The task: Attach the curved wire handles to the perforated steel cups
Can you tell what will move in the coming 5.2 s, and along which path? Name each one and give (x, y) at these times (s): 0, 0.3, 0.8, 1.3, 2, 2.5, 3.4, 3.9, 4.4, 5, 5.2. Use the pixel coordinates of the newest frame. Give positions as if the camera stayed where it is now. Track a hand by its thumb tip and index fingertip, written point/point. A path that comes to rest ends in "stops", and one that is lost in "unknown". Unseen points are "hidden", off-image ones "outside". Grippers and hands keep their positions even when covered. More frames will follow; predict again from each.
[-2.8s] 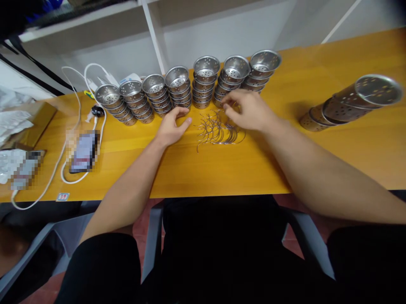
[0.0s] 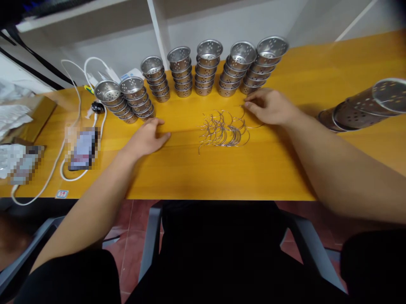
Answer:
stack of perforated steel cups: (117, 101) (117, 101) (116, 100) (115, 84) stops
stack of perforated steel cups: (138, 99) (138, 90) (136, 85) stops
perforated steel cup: (385, 99) (385, 99) (385, 99) (385, 99) (385, 99) (385, 99) (385, 99) (354, 78) (319, 54) (208, 113) (206, 114)
perforated steel cup: (360, 111) (360, 111) (360, 111) (360, 111) (360, 111) (360, 111) (360, 111) (347, 109) (322, 106) stops
perforated steel cup: (339, 117) (339, 117) (339, 117) (339, 117) (339, 117) (339, 117) (339, 117) (320, 115) (301, 113) stops
perforated steel cup: (325, 120) (325, 120) (325, 120) (325, 120) (325, 120) (325, 120) (325, 120) (304, 119) (289, 119) stops
perforated steel cup: (109, 93) (109, 93) (109, 93) (109, 74) stops
left hand: (169, 134)/(165, 123) (161, 124)/(157, 113) (148, 127)/(143, 120) (142, 115)/(141, 112) (201, 126)/(202, 115) (205, 134)/(210, 124) (215, 147)/(215, 122) (212, 137)/(213, 119) (214, 136)/(212, 109) (210, 130)/(208, 98) (210, 130)/(209, 100)
right hand: (246, 106)/(243, 105) (245, 106)/(243, 105) (243, 107)/(244, 105) (242, 109)/(243, 105) (244, 112)/(243, 109) (231, 119)/(228, 116) unknown

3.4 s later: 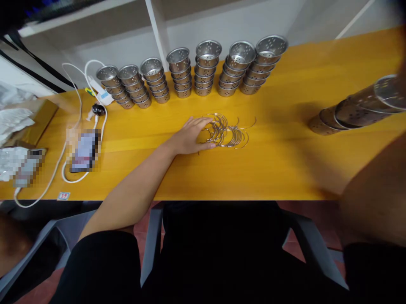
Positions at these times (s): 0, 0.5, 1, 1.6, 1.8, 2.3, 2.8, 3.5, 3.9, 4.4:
perforated steel cup: (383, 97) (354, 78) (316, 54) (207, 114) (205, 115) (204, 115) (198, 111) (248, 57) (260, 70) (272, 83)
perforated steel cup: (358, 110) (346, 109) (319, 106) stops
perforated steel cup: (334, 118) (320, 116) (299, 112) stops
perforated steel cup: (318, 124) (304, 122) (287, 119) stops
left hand: (215, 147)/(215, 122) (211, 138)/(212, 119) (214, 136)/(211, 110) (209, 131)/(207, 99) (210, 131)/(207, 101) (209, 128)/(210, 101) (205, 124)/(198, 97) (207, 129)/(202, 100) (203, 123)/(201, 106) (201, 124)/(202, 109)

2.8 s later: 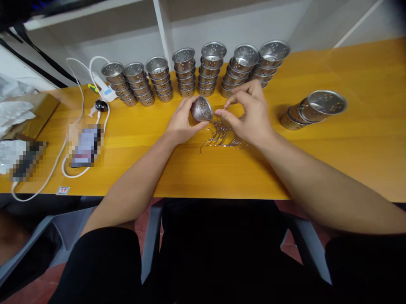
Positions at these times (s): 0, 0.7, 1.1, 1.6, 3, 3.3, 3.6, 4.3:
perforated steel cup: (202, 110) (255, 57) (265, 70) (275, 84) stops
perforated steel cup: (322, 106) (322, 106) (322, 106) (322, 106) (322, 106) (290, 108) (265, 110) (210, 114)
left hand: (208, 124)/(202, 97) (210, 128)/(206, 99) (205, 122)/(204, 105) (204, 123)/(205, 108) (205, 125)/(206, 112) (206, 125)/(207, 112) (211, 131)/(208, 107) (216, 128)/(214, 100)
right hand: (215, 113)/(220, 108) (241, 99)/(238, 97) unknown

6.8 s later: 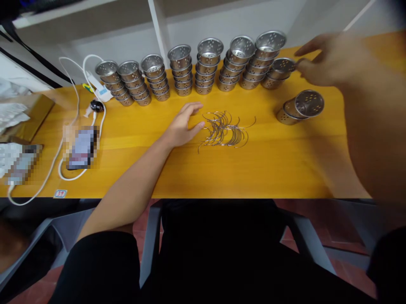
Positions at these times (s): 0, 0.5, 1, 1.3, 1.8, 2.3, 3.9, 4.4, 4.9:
perforated steel cup: (304, 106) (298, 107) (278, 97) (261, 89) (202, 119) (205, 117) (284, 63) stops
perforated steel cup: (286, 114) (286, 114) (286, 114) (286, 114) (286, 114) (286, 114) (286, 114) (315, 93) (286, 89)
left hand: (202, 125)/(203, 107) (203, 126)/(205, 107) (204, 127)/(205, 108) (206, 127)/(206, 108) (214, 134)/(211, 104) (213, 132)/(212, 103) (203, 126)/(201, 105) stops
right hand: (287, 72)/(289, 64) (301, 113)/(292, 113) unknown

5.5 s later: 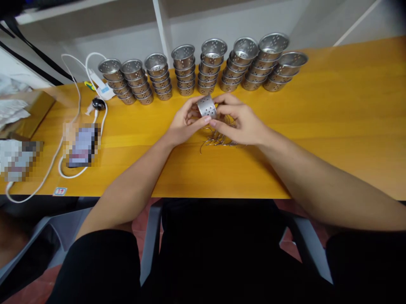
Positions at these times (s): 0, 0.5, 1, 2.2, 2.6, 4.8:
perforated steel cup: (207, 107) (205, 113) (204, 114) (305, 41) (296, 54) (301, 52)
perforated steel cup: (111, 70) (111, 70) (111, 70) (111, 70) (111, 70) (99, 61)
left hand: (208, 117)/(205, 96) (206, 124)/(206, 101) (203, 124)/(201, 102) (199, 121)/(198, 104) (199, 121)/(199, 105) (110, 78)/(85, 55)
right hand: (205, 128)/(209, 125) (210, 125)/(217, 119) (213, 121)/(219, 118) (301, 56)/(294, 56) (293, 62)/(289, 75) (234, 123)/(234, 124)

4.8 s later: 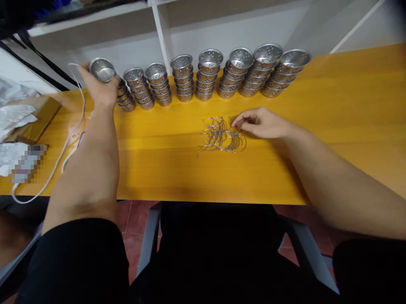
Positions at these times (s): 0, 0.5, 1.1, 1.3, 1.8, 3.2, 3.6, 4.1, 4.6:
perforated steel cup: (103, 71) (199, 106) (203, 115) (203, 115) (201, 116) (214, 124) (215, 125) (216, 124) (210, 122)
curved wire handle: hidden hidden (218, 128) (218, 124) (238, 107) (216, 122) stops
left hand: (113, 85)/(90, 64) (212, 116)/(198, 94) (207, 128)/(201, 105) (206, 128)/(200, 105) (205, 130)/(200, 104) (221, 139)/(216, 111) (221, 141)/(217, 112) (225, 145)/(218, 112) (220, 137)/(216, 113)
right hand: (232, 129)/(232, 129) (228, 127)/(221, 116) (219, 130)/(217, 134) (221, 128)/(221, 130) (230, 108)/(235, 108) (211, 117)/(222, 118) (211, 117)/(221, 118) (211, 116)/(221, 118) (220, 134)/(222, 128)

